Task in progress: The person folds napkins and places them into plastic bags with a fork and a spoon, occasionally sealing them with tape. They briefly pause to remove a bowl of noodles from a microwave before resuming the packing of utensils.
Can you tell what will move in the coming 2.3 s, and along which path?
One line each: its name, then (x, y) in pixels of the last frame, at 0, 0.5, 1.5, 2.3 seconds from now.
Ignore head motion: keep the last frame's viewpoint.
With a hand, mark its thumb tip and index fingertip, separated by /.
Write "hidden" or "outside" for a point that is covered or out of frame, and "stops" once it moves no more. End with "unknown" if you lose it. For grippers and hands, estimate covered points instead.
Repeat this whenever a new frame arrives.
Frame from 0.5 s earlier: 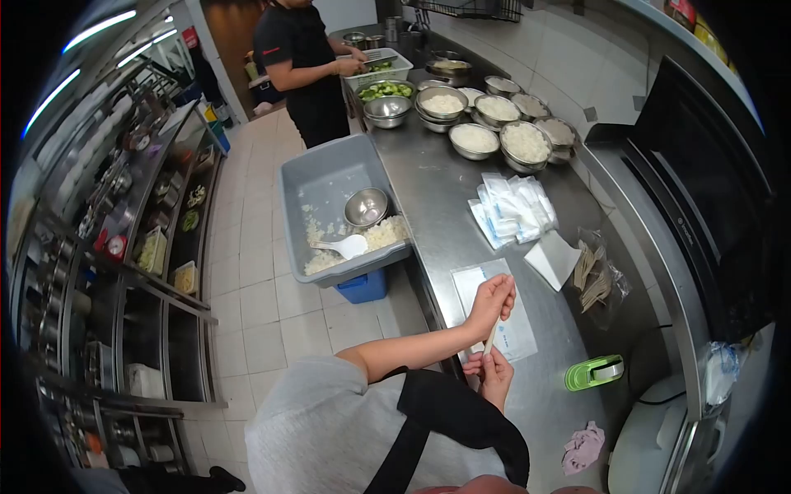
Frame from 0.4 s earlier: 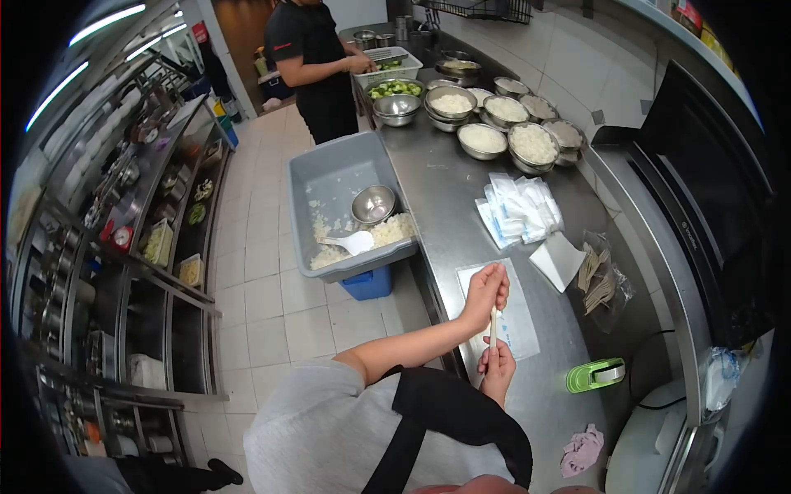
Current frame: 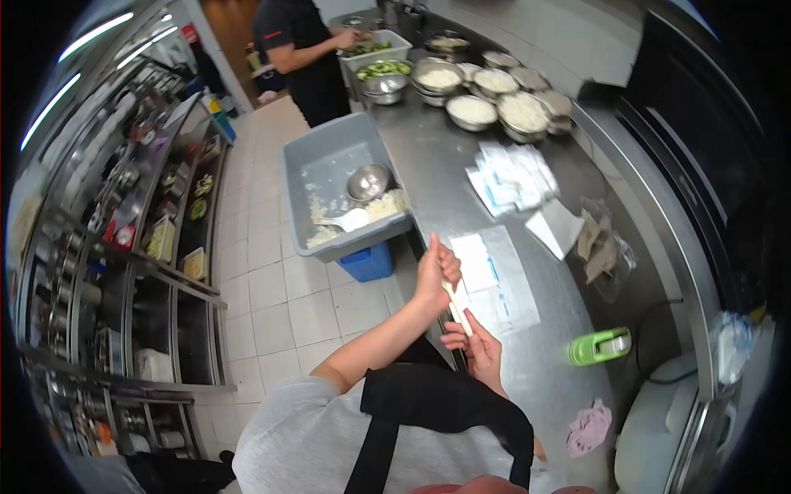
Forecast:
cream disposable fork and spoon: (456, 309) (545, 351) (526, 304) (515, 262)
clear plastic bag: (506, 300) (506, 300) (506, 300) (514, 269)
left hand: (434, 231)/(441, 255) (517, 322)/(521, 305) (528, 273)/(532, 273) (528, 237)/(529, 236)
right hand: (473, 328)/(467, 307) (541, 373)/(534, 368) (530, 310)/(524, 311) (532, 274)/(528, 279)

